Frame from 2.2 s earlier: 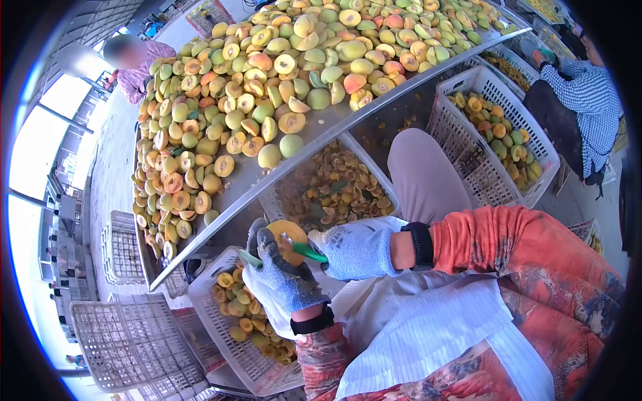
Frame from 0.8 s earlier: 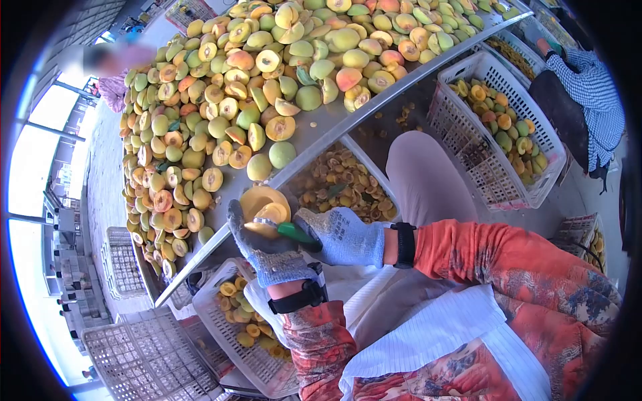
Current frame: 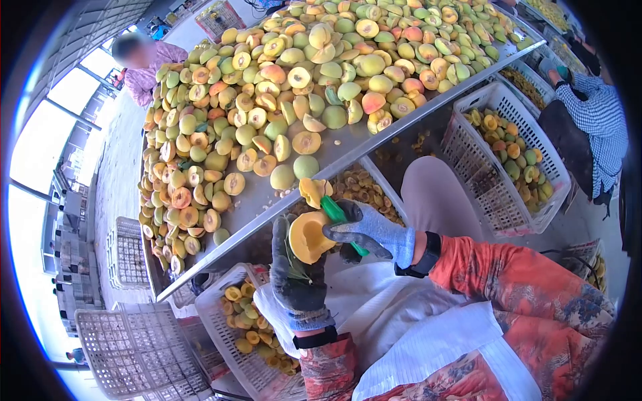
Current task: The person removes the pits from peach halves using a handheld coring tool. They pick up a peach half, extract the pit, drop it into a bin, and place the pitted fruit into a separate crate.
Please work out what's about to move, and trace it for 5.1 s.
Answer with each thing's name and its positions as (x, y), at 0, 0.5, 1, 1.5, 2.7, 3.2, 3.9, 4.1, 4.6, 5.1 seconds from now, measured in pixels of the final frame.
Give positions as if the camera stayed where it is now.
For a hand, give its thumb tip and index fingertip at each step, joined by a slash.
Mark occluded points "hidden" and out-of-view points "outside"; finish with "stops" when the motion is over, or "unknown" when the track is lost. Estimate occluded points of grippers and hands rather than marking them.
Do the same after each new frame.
green-handled coring tool: (332, 210) (349, 220) (343, 233) (347, 223) (338, 216) (343, 222) (351, 232) (324, 235) (347, 223) (320, 263)
large yellow peach half: (310, 237) (294, 266) (327, 255) (311, 240) (335, 251) (357, 257) (351, 259) (345, 256) (235, 357) hidden
peach pit with yellow flesh: (314, 191) (334, 211) (326, 220) (335, 218) (323, 223) (331, 227) (341, 232) (332, 230) (321, 218) (294, 247)
left hand: (304, 252)/(283, 222) (313, 261)/(281, 254) (307, 247)/(315, 230) (302, 240)/(308, 224) (303, 230)/(325, 220) (332, 233)/(350, 228) (318, 241)/(341, 228) (313, 245)/(328, 229) (221, 360)/(215, 356) (321, 271)/(274, 242)
right hand: (325, 231)/(320, 218) (351, 232)/(362, 217) (348, 246)/(349, 226) (358, 228)/(355, 217) (360, 216)/(343, 204) (369, 228)/(362, 217) (372, 228)/(349, 219) (368, 229)/(345, 216) (354, 232)/(332, 213) (326, 277)/(316, 262)

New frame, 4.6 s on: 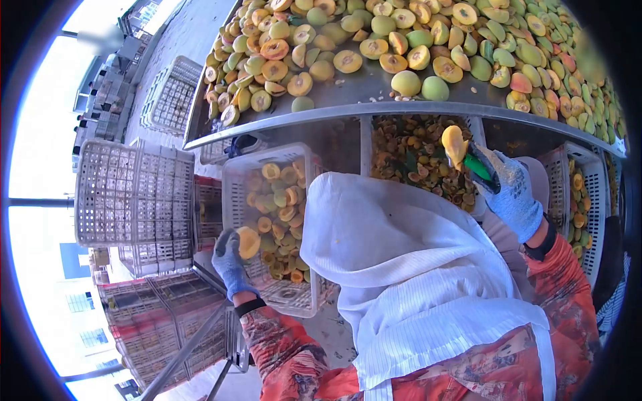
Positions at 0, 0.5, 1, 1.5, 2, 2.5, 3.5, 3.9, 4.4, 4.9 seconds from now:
green-handled coring tool: (476, 166) (444, 188) (492, 168) (506, 164) (500, 169) (458, 172) (440, 202) (446, 208) (453, 199) (462, 154)
yellow-green peach half: (405, 84) (405, 84) (405, 84) (405, 84) (407, 77) (429, 156) (435, 169) (438, 175) (435, 159) (443, 156)
peach pit with yellow flesh: (454, 144) (428, 154) (458, 130) hidden hidden hidden hidden hidden hidden hidden
left hand: (229, 239)/(224, 231) (449, 197)/(413, 135) (455, 175)/(449, 157) (399, 110)/(398, 92) (414, 85)/(403, 65) (413, 126)/(430, 126) (418, 147)/(412, 129) (433, 141)/(441, 138) (429, 141)/(428, 121) (438, 134)/(438, 123)
right hand: (475, 180)/(471, 148) (447, 207)/(437, 185) (494, 194)/(495, 177) (505, 184)/(500, 164) (503, 185)/(494, 162) (465, 193)/(467, 154) (435, 225)/(436, 189) (444, 233)/(439, 201) (460, 236)/(442, 214) (461, 171)/(455, 146)

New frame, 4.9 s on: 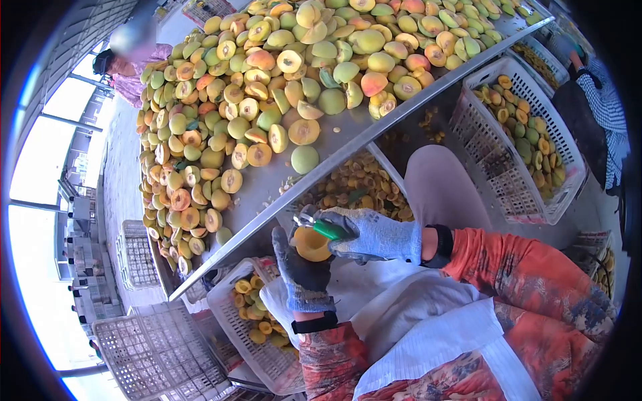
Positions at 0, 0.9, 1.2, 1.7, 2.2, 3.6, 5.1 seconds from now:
green-handled coring tool: (327, 230) (319, 272) (326, 290) (355, 223) (369, 197) (330, 279) (331, 287)
yellow-green peach half: (313, 243) (302, 278) (308, 279) hidden hidden hidden hidden
green peach half: (304, 159) (304, 159) (304, 159) (304, 159) (280, 167) (309, 285) (308, 269)
left hand: (290, 237)/(299, 213) (290, 268)/(291, 243) (278, 274)/(289, 254) (246, 246)/(239, 235) (274, 159)/(269, 146) (292, 279)/(293, 258) (282, 260)/(293, 242)
right hand: (331, 248)/(320, 224) (347, 279)/(324, 257) (348, 294)/(331, 273) (356, 242)/(358, 214) (374, 217)/(366, 188) (345, 293)/(333, 266) (348, 311)/(344, 307)

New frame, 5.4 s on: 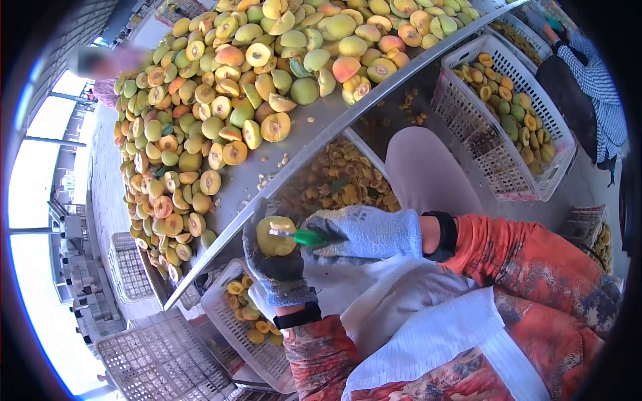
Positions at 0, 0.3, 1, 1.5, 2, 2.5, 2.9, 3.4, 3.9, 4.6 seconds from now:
green-handled coring tool: (308, 237) (305, 229) (302, 266) (340, 178) (341, 187) (315, 288) (326, 324) (325, 294) (316, 268) (302, 250)
green peach half: (276, 236) (271, 237) (244, 301) hidden hidden hidden hidden hidden hidden hidden
pale yellow peach half: (252, 134) (252, 134) (252, 134) (251, 130) (242, 197) (293, 290) (302, 304) (293, 279) (283, 254) (284, 242)
left hand: (250, 230)/(254, 206) (240, 230)/(255, 207) (220, 298)/(223, 276) (262, 134)/(253, 137) (229, 188)/(251, 168) (266, 295)/(273, 268) (266, 321)/(266, 290) (277, 285)/(264, 262) (263, 248)/(261, 226) (257, 238)/(265, 218)
right hand: (319, 266)/(314, 250) (325, 235)/(311, 208) (314, 286)/(300, 265) (346, 201)/(337, 166) (348, 201)/(346, 182) (328, 304)/(327, 276) (332, 332)/(334, 319) (337, 321)/(333, 303) (324, 284)/(321, 291) (328, 250)/(308, 238)

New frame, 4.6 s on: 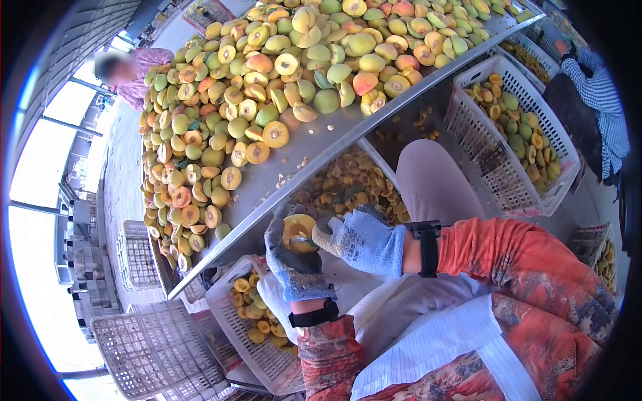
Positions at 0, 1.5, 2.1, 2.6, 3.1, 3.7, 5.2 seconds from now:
green-handled coring tool: (315, 240) (342, 198) (328, 255) (332, 255) (341, 250) (336, 254) (329, 237)
yellow-orange peach half: (276, 134) (262, 184) (302, 252) (306, 249) (319, 249) (313, 240) (306, 221)
left hand: (275, 224)/(284, 208) (258, 187)/(264, 174) (276, 247)/(284, 223) (285, 241)/(288, 224) (300, 229)/(314, 217) (288, 233)/(291, 214) (308, 212)/(295, 194)
right hand: (339, 242)/(321, 229) (346, 213)/(341, 186) (333, 267)/(347, 252) (332, 270)/(350, 273) (366, 258)/(355, 239) (355, 276)/(344, 262) (342, 259)/(335, 263)

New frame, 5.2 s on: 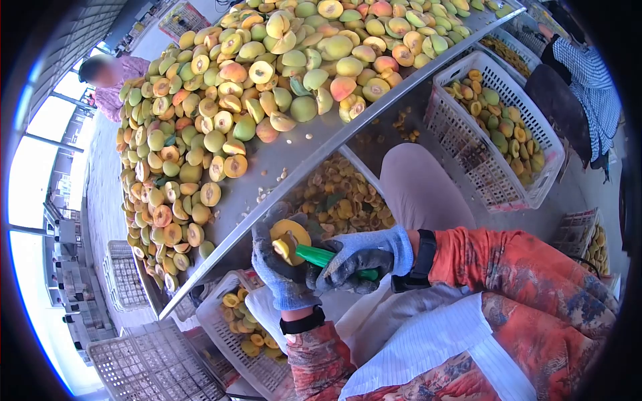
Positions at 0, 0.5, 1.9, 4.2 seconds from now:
green-handled coring tool: (315, 256) (323, 203) (319, 292) (317, 300)
orange peach half: (235, 165) (235, 165) (218, 342) (260, 332)
left hand: (291, 230)/(276, 212) (234, 327)/(228, 316) (219, 340)/(211, 320) (258, 325)/(244, 304)
right hand: (331, 278)/(323, 281) (323, 228)/(323, 222) (322, 311)/(326, 296) (328, 322)/(321, 299)

